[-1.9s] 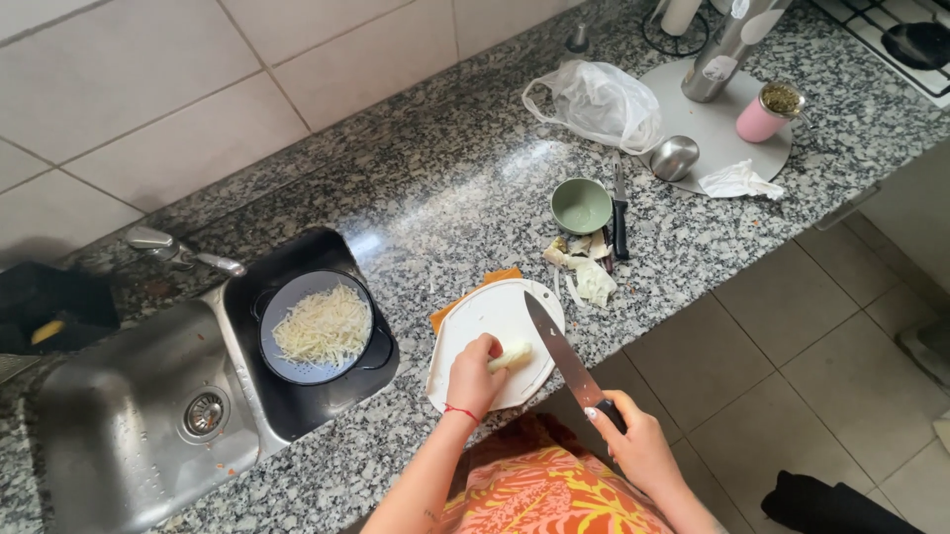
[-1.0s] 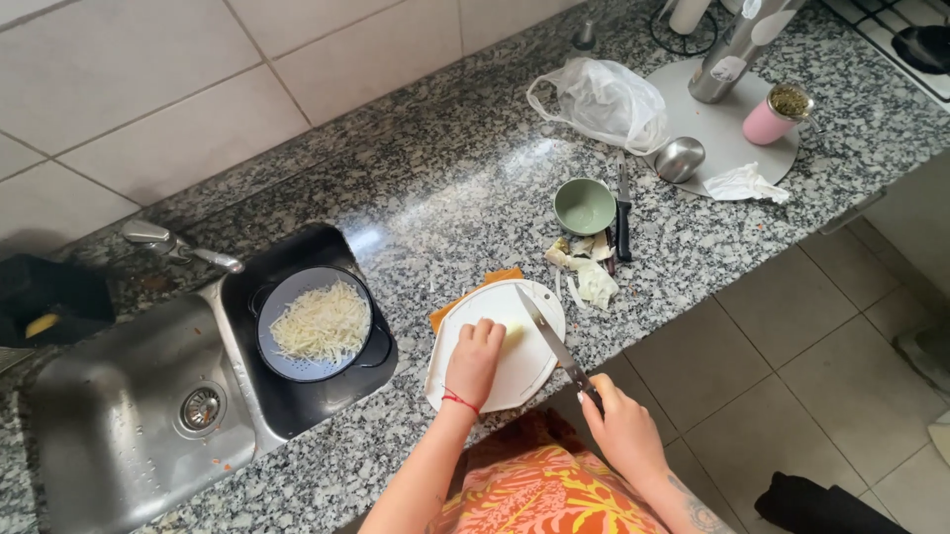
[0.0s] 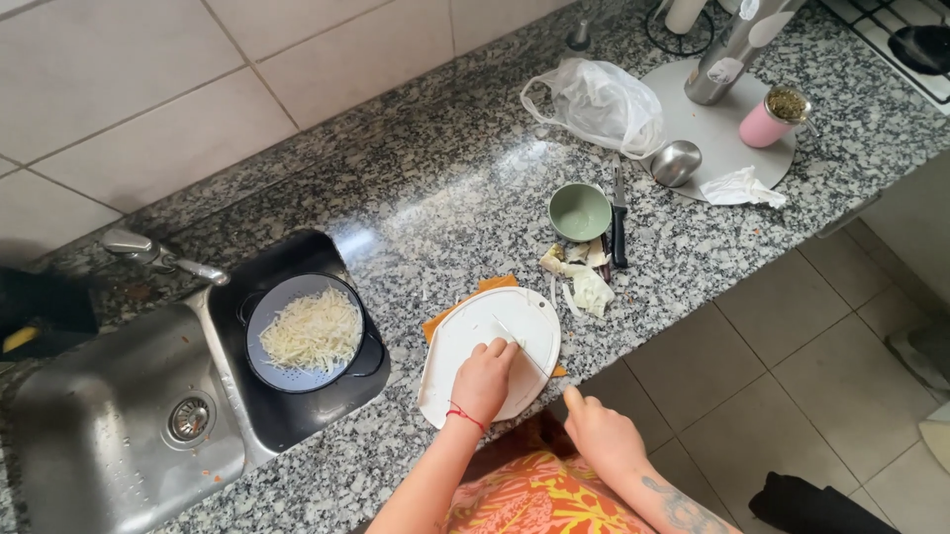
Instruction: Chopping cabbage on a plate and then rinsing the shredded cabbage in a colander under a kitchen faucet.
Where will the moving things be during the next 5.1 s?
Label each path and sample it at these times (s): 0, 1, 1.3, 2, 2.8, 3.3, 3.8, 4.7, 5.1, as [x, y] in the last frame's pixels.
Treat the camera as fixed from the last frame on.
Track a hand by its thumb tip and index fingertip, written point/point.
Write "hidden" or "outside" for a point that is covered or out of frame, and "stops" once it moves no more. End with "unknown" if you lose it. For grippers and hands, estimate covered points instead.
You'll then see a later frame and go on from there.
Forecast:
large chef's knife: [534, 365] [524, 348] [509, 335] [519, 346] [499, 326] [498, 325] [501, 328] [516, 355] [509, 344]
right hand: [574, 420]/[576, 406] [545, 396]/[556, 387] [537, 379]/[540, 367] [542, 391]/[548, 379] [523, 374]/[529, 359] [523, 374]/[527, 359] [519, 375]/[527, 363] [540, 402]/[548, 397] [534, 392]/[538, 376]

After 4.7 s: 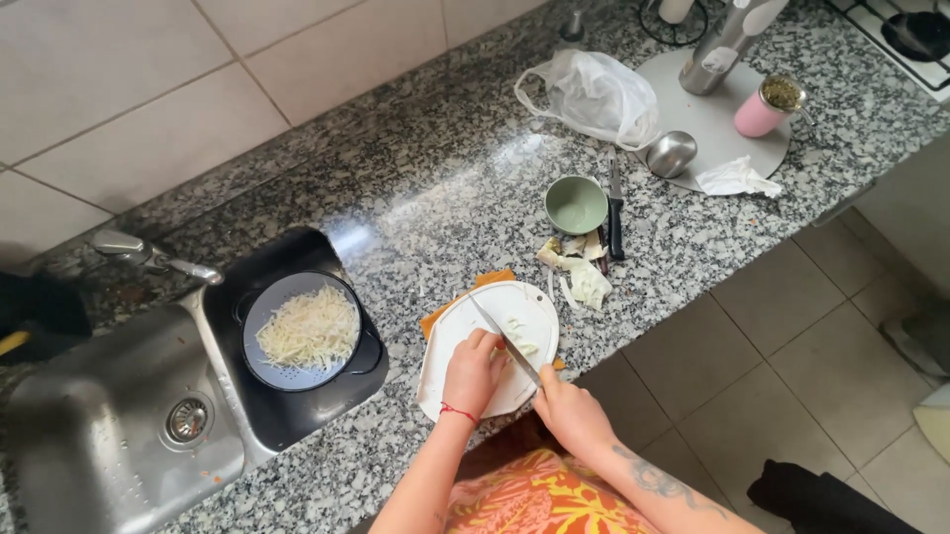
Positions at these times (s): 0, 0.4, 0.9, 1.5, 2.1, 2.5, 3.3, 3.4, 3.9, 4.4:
large chef's knife: [514, 349] [506, 337] [490, 328] [504, 349] [491, 334] [507, 355] [485, 330] [497, 340] [486, 338] [502, 337]
right hand: [538, 394]/[546, 390] [532, 385]/[536, 369] [516, 374]/[522, 360] [532, 394]/[536, 384] [521, 386]/[525, 369] [533, 398]/[542, 398] [507, 369]/[513, 357] [525, 384]/[529, 376] [513, 382]/[517, 361] [530, 382]/[537, 368]

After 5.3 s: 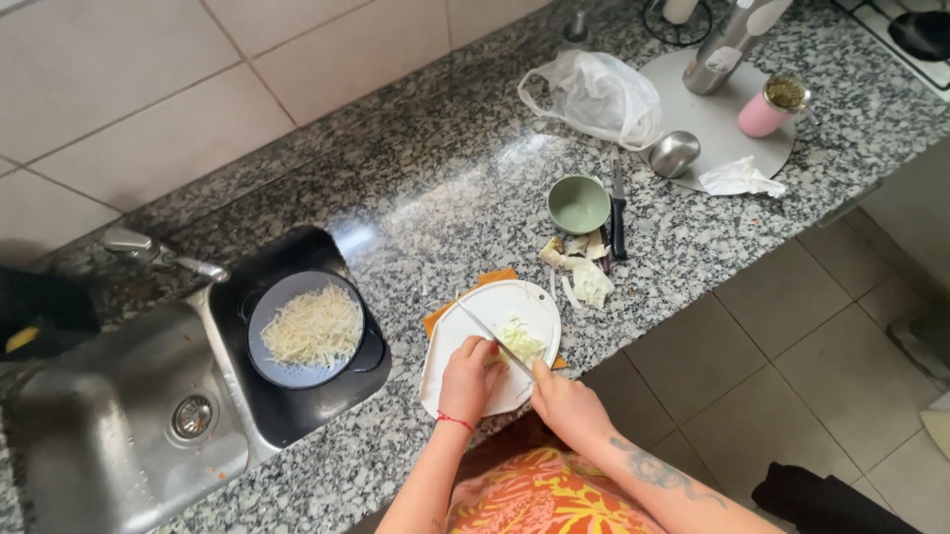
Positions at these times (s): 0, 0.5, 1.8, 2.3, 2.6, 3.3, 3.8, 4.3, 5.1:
large chef's knife: [503, 346] [495, 335] [484, 336] [498, 359] [483, 338] [496, 354] [491, 352] [497, 341] [497, 349]
right hand: [533, 390]/[537, 378] [524, 379]/[527, 363] [516, 375]/[519, 366] [532, 404]/[537, 390] [512, 376]/[518, 367] [524, 393]/[527, 373] [519, 389]/[522, 365] [529, 382]/[533, 364] [527, 390]/[527, 365]

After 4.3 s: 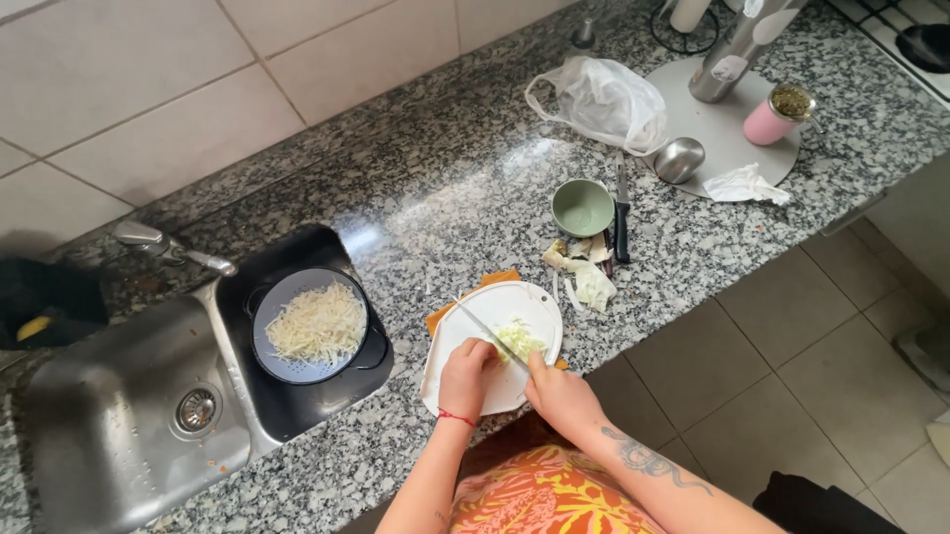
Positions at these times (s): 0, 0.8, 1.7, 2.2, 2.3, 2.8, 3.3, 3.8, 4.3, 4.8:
large chef's knife: [499, 341] [498, 349] [483, 331] [473, 333] [483, 330] [474, 335] [487, 352] [512, 338] [487, 364] [316, 418]
white cutting board: [493, 341] [493, 341] [493, 341] [493, 341] [493, 341] [493, 341] [493, 341] [492, 349] [478, 362] [276, 403]
pale vegetable piece: [517, 343] [515, 344] [515, 339] [513, 340] [513, 339] [515, 343] [513, 344] [511, 350] [493, 359] [298, 384]
left hand: [496, 359]/[493, 357] [491, 360]/[492, 359] [494, 360]/[489, 360] [492, 364]/[489, 365] [487, 366]/[487, 364] [487, 362]/[484, 362] [486, 360]/[483, 357] [438, 369]/[420, 353] [410, 391]/[409, 390] [215, 457]/[220, 463]
right hand: [530, 382]/[534, 365] [528, 390]/[527, 366] [507, 370]/[515, 357] [507, 372]/[511, 361] [507, 372]/[514, 355] [503, 376]/[509, 366] [519, 393]/[521, 377] [542, 370]/[550, 367] [543, 391]/[540, 365] [364, 418]/[355, 402]

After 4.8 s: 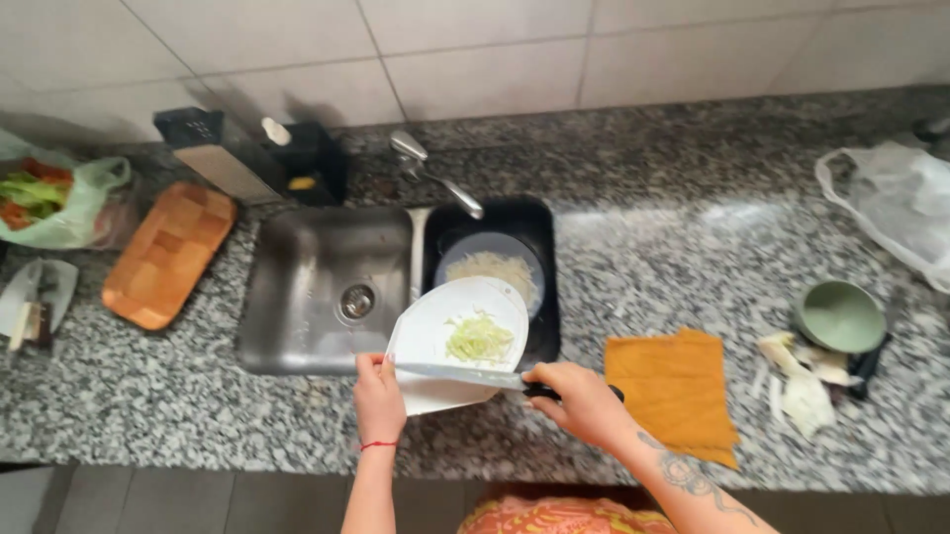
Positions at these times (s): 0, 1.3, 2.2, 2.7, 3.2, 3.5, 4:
large chef's knife: [487, 378] [473, 257] [541, 284] [582, 299] [544, 297] [555, 320] [736, 359]
white cutting board: [456, 344] [396, 377] [643, 407] stops
pale vegetable piece: [478, 338] [494, 275] stops
left hand: [385, 359]/[384, 366] [325, 359]/[319, 366] [527, 354]/[562, 324] [473, 309]/[475, 272] [497, 364]/[542, 340] [464, 313]/[490, 270] [589, 311]/[588, 308]
right hand: [529, 403]/[525, 383] [529, 318]/[528, 296] [566, 363]/[581, 350] [603, 368]/[598, 363] [561, 351]/[554, 351] [566, 382]/[560, 383] [686, 433]/[703, 421]

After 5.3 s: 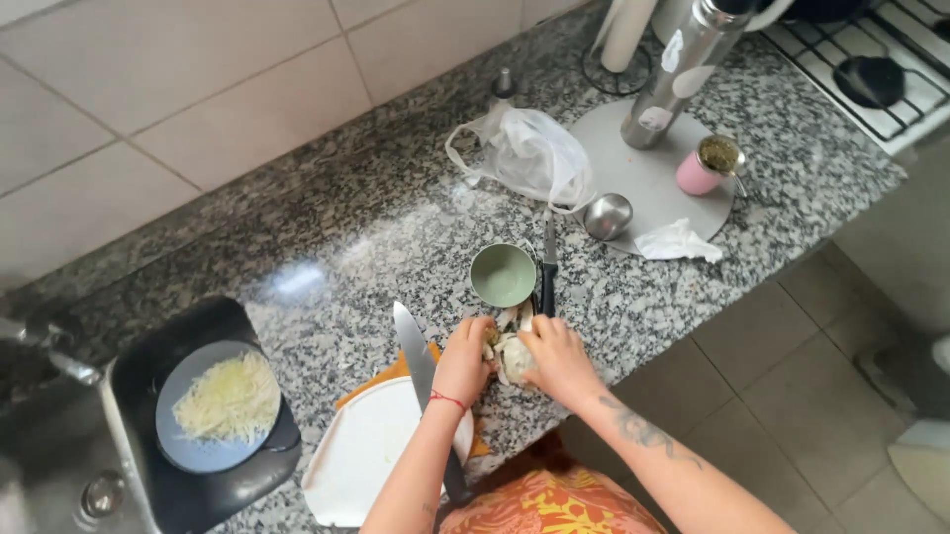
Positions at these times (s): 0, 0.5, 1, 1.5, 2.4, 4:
pile of vegetable peels: [509, 350] [511, 353] [483, 353] [468, 391] [435, 472] outside
left hand: [494, 366]/[492, 326] [507, 394]/[479, 335] [476, 331]/[458, 339] [427, 342]/[443, 337] [406, 443]/[410, 424] outside
right hand: [528, 380]/[524, 340] [523, 375]/[503, 294] [488, 383]/[477, 337] [458, 393]/[429, 369] [562, 354]/[544, 328] outside

